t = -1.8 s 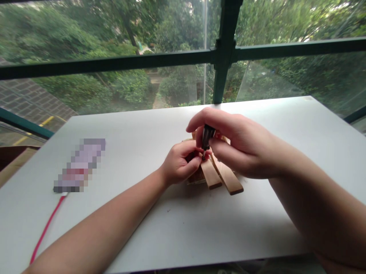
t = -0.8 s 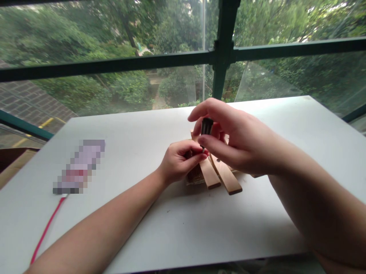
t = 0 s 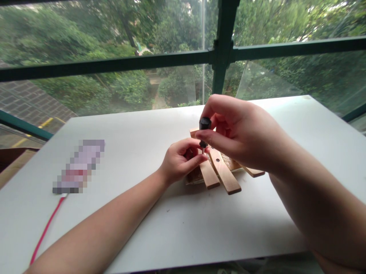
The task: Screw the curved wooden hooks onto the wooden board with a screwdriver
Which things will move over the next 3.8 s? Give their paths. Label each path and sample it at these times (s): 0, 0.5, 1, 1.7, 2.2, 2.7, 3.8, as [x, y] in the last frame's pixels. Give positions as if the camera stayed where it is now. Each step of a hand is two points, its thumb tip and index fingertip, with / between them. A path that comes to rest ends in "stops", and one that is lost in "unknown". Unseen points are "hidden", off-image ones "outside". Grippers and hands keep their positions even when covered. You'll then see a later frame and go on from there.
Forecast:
black-handled screwdriver: [204, 132] [204, 133] [206, 133] [205, 133] [201, 143] [201, 139] [203, 136]
left hand: [208, 158]/[206, 152] [205, 155]/[206, 153] [199, 153]/[204, 156] [198, 156]/[203, 156] [195, 159]/[200, 159] [197, 159]/[204, 158] [205, 157]/[208, 156]
right hand: [202, 133]/[207, 129] [219, 134]/[194, 128] [207, 135]/[205, 129] [202, 134]/[214, 129] [204, 149]/[201, 145] [205, 141]/[199, 138] [210, 134]/[195, 128]

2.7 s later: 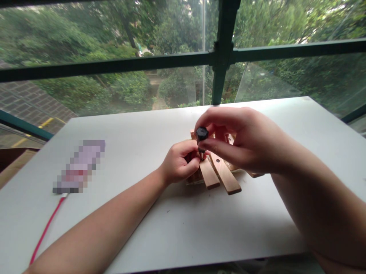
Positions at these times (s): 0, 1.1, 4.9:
black-handled screwdriver: [202, 139] [204, 136] [217, 132]
left hand: [197, 160]/[204, 159] [205, 157]/[209, 157] [199, 164]/[205, 162]
right hand: [206, 141]/[200, 139] [211, 134]/[196, 129] [224, 142]/[219, 131]

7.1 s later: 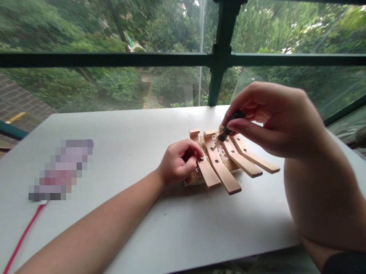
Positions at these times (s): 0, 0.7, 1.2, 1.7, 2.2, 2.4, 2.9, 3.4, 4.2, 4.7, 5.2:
black-handled screwdriver: [228, 129] [217, 136] [218, 137] [218, 136] [217, 138] [216, 137] [216, 137] [218, 139] [207, 138] [206, 135] [204, 133]
left hand: [195, 160]/[202, 156] [196, 160]/[202, 155] [198, 158]/[200, 156] [199, 154]/[202, 156] [198, 155]/[202, 157] [198, 155]/[202, 157] [197, 156]/[202, 157] [205, 160]/[205, 158] [205, 159]/[206, 161] [200, 156]/[205, 156] [207, 157]/[205, 157]
right hand: [231, 130]/[228, 118] [222, 139]/[214, 130] [233, 139]/[212, 136] [234, 138]/[212, 136] [235, 141]/[212, 137] [233, 139]/[212, 135] [222, 138]/[215, 132] [214, 140]/[222, 138] [219, 142]/[199, 129] [212, 137]/[199, 125] [217, 134]/[195, 118]

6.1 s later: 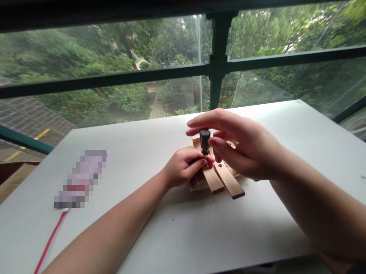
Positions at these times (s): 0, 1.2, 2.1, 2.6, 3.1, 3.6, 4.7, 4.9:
black-handled screwdriver: [205, 143] [205, 143] [206, 144] [207, 142] [204, 143] [207, 143] [211, 145] [212, 144]
left hand: [206, 162]/[213, 163] [207, 162]/[208, 159] [207, 159]/[212, 160] [207, 159]/[213, 162] [209, 162]/[212, 164] [208, 162]/[216, 162] [206, 159]/[209, 162] [198, 150]/[207, 155]
right hand: [217, 143]/[192, 131] [220, 140]/[196, 132] [219, 144]/[196, 137] [207, 142]/[207, 135] [210, 147]/[201, 133] [215, 142]/[207, 135] [221, 147]/[205, 143] [212, 148]/[213, 143]

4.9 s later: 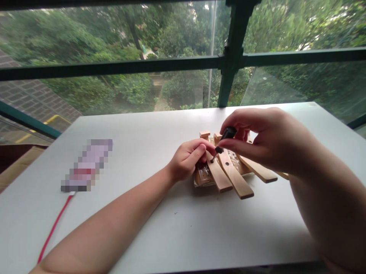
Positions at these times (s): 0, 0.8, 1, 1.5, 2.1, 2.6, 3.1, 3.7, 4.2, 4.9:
black-handled screwdriver: [225, 140] [218, 138] [217, 139] [220, 137] [223, 137] [219, 140] [221, 138] [220, 142] [218, 137] [217, 136]
left hand: [207, 145]/[215, 152] [216, 154]/[217, 158] [216, 154]/[217, 158] [216, 153]/[217, 157] [218, 157]/[220, 159] [218, 156]/[221, 160] [218, 157]/[222, 160] [219, 160]/[224, 161] [217, 156]/[216, 152] [217, 154]/[218, 156]
right hand: [224, 145]/[225, 139] [215, 144]/[219, 138] [230, 145]/[208, 130] [235, 135]/[218, 128] [220, 137]/[235, 134] [230, 140]/[211, 132] [220, 138]/[228, 133] [227, 146]/[217, 134] [221, 140]/[227, 133] [227, 136]/[226, 131]

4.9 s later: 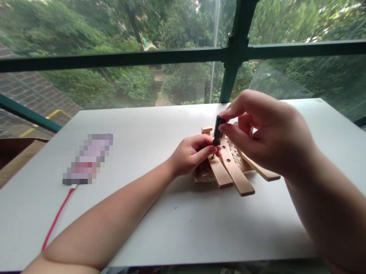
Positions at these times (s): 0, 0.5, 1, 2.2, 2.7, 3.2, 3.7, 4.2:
black-handled screwdriver: [218, 131] [223, 133] [221, 134] [220, 133] [224, 137] stops
right hand: [229, 131]/[227, 125] [223, 134]/[225, 117] [229, 134]/[222, 129] [226, 129]/[236, 128] [232, 141]/[239, 135] unknown

